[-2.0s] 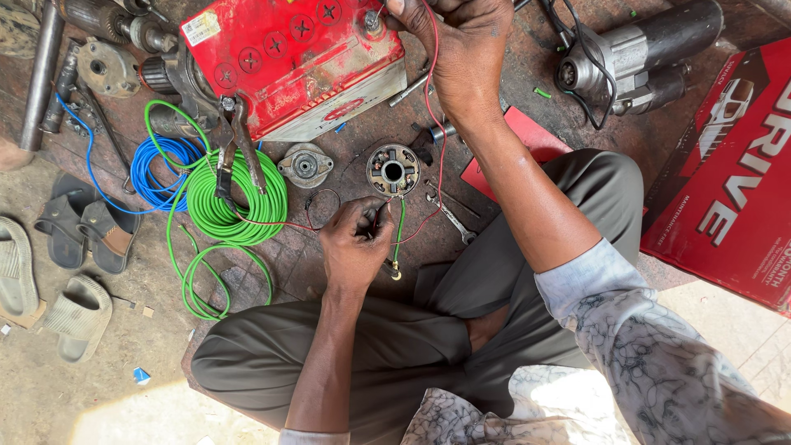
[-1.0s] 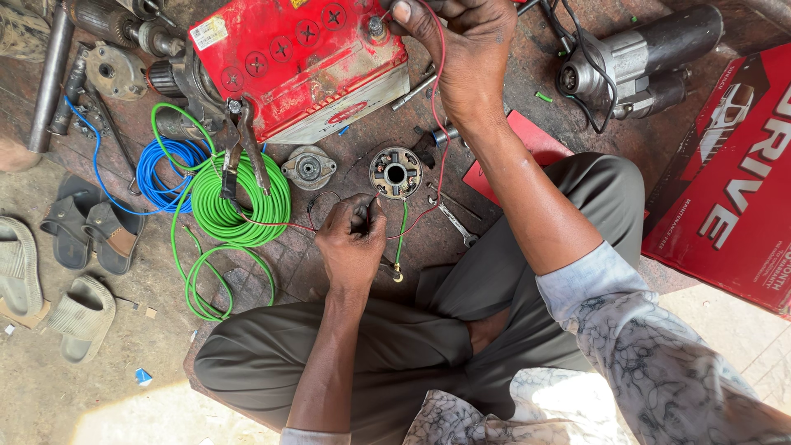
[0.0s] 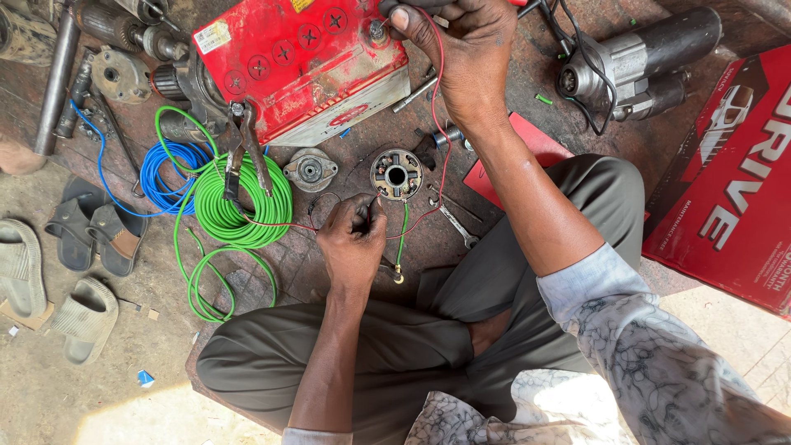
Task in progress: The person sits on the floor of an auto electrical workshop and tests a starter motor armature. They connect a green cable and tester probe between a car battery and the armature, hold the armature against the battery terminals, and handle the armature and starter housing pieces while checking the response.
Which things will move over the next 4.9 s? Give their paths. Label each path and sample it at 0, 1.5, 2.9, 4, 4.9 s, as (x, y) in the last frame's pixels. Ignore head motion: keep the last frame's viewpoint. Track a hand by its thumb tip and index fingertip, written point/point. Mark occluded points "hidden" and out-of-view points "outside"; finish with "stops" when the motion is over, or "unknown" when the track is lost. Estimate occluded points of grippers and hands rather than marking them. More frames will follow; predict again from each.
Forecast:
thin red test wire: (446, 158) (439, 158) (377, 148) (408, 180) (394, 177)
left hand: (378, 205)/(370, 198) (295, 255)/(286, 244) (237, 61)/(220, 43) (368, 16)/(350, 22) (370, 18)/(350, 19)
right hand: (401, 17)/(408, 5) (512, 18)/(521, 12) (501, 45)/(499, 37) (452, 146)/(449, 137) (414, 158)/(408, 144)

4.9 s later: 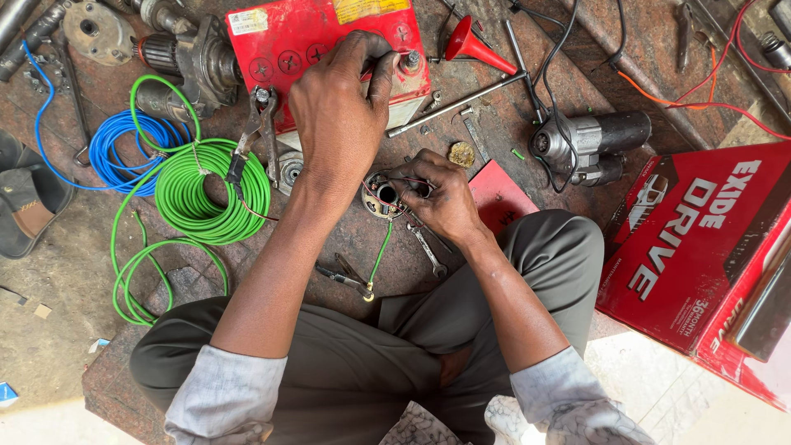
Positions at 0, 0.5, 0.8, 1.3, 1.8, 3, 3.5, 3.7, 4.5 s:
thin red test wire: (381, 201) (381, 204) (389, 201) (411, 211) (430, 219) hidden hidden hidden hidden
round starter motor housing with green cable: (384, 195) (384, 195) (384, 195) (384, 195) (384, 195) (362, 162) (339, 166) (339, 168) (335, 172)
left hand: (394, 57)/(377, 53) (395, 56)/(376, 54) (393, 60)/(378, 56) (369, 67)/(350, 47) (329, 235)/(325, 231) (341, 177)/(347, 143) (344, 173)/(319, 144) (341, 179)/(318, 148) (318, 184)/(312, 173)
right hand: (397, 189)/(394, 175) (397, 185)/(396, 173) (427, 158)/(431, 150) (512, 115)/(509, 116) (544, 91)/(545, 95) (355, 198)/(359, 172) (353, 178)/(351, 163) (351, 175)/(349, 165) (352, 186)/(350, 174)

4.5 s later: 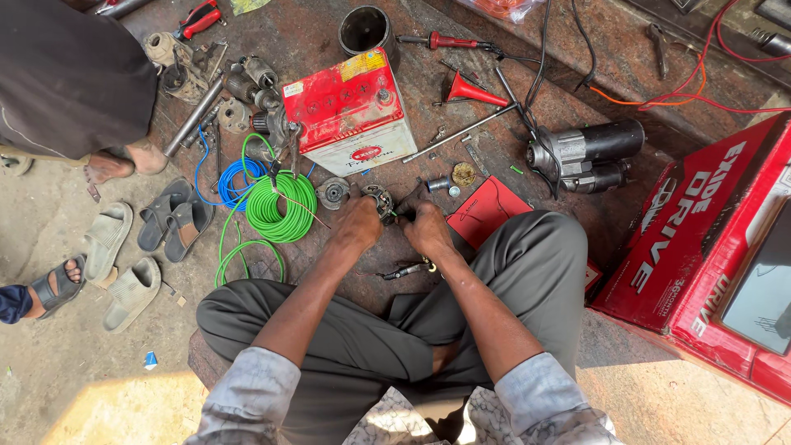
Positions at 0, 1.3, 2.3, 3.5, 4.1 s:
round starter motor housing with green cable: (378, 203) (395, 202) (371, 200) stops
left hand: (373, 219)/(370, 210) (411, 228)/(398, 202) outside outside outside
right hand: (400, 220)/(399, 210) (438, 217)/(435, 213) (428, 198)/(426, 193) (432, 168)/(430, 174) (431, 166)/(428, 174)

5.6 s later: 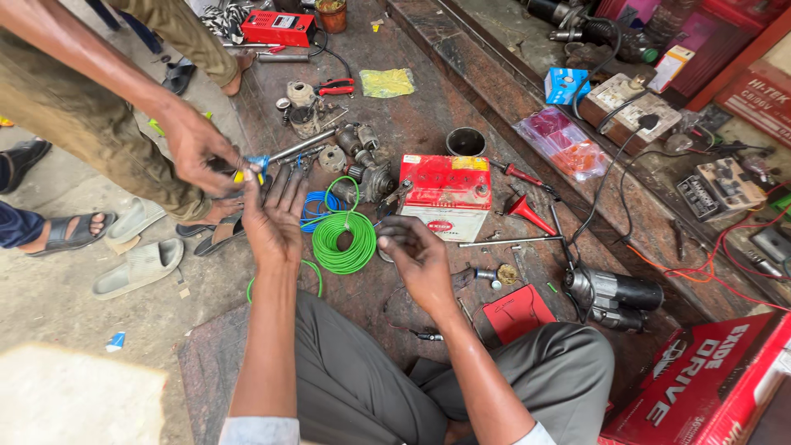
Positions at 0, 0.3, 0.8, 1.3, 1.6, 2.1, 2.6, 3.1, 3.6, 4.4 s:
small blue card piece: (256, 164) (241, 212) (395, 294) (418, 314) (427, 323) (446, 316) (438, 344) (446, 304) (442, 319) (459, 293)
yellow and blue card scrap: (243, 177) (227, 234) (380, 290) (396, 306) (406, 310) (419, 313) (432, 315) stops
left hand: (247, 179)/(266, 169) (240, 229)/(235, 217) (384, 286)/(391, 281) (412, 303)/(412, 298) (420, 310)/(421, 306) (406, 311)/(395, 294) (433, 342)/(436, 335) (444, 304)/(441, 292) (437, 316)/(439, 313) (436, 297)/(424, 276)
right hand: (383, 243)/(386, 223) (359, 270)/(359, 255) (399, 286)/(401, 278) (418, 309)/(423, 298) (435, 317)/(438, 306) (458, 310)/(460, 299) (443, 342)/(442, 337) (450, 308)/(453, 301) (450, 324)/(457, 306) (467, 298)/(469, 293)

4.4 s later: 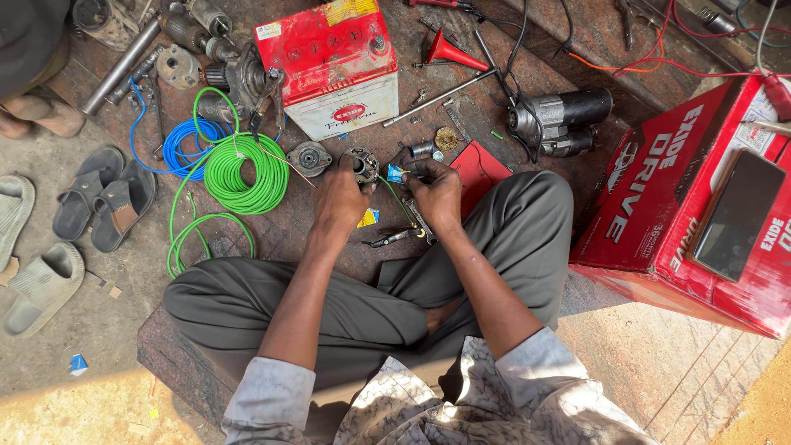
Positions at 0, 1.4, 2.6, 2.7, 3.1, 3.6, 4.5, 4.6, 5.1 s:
small blue card piece: (395, 174) (379, 179) (382, 188) (383, 186) (382, 188) (381, 189) (389, 199) stops
left hand: (373, 188)/(352, 171) (370, 197)/(355, 178) (375, 199)/(359, 181) (375, 199)/(360, 181) (377, 201)/(360, 181) (377, 203)/(361, 181) (384, 203)/(387, 195) stops
right hand: (405, 176)/(406, 170) (388, 184)/(386, 178) (384, 175)/(385, 179) (387, 180)/(388, 182) (382, 179)/(385, 180) (384, 182)/(388, 181) (397, 205)/(398, 197) (396, 203)/(397, 197) (399, 195)/(403, 187)

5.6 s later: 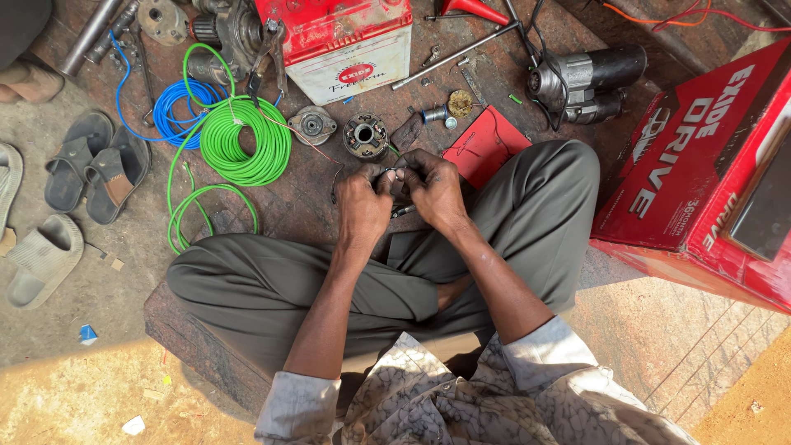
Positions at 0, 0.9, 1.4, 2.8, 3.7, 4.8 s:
small blue card piece: (397, 174) (382, 145) hidden hidden hidden hidden
left hand: (392, 173)/(386, 174) (370, 160)/(351, 141) (377, 161)/(361, 144) (374, 154)/(365, 146) (366, 160)/(370, 118) (366, 168)/(375, 130)
right hand: (402, 171)/(403, 163) (387, 143)/(386, 145) (387, 139)/(388, 141) (394, 142)/(395, 135) (389, 146)/(400, 139) (383, 140)/(385, 134)

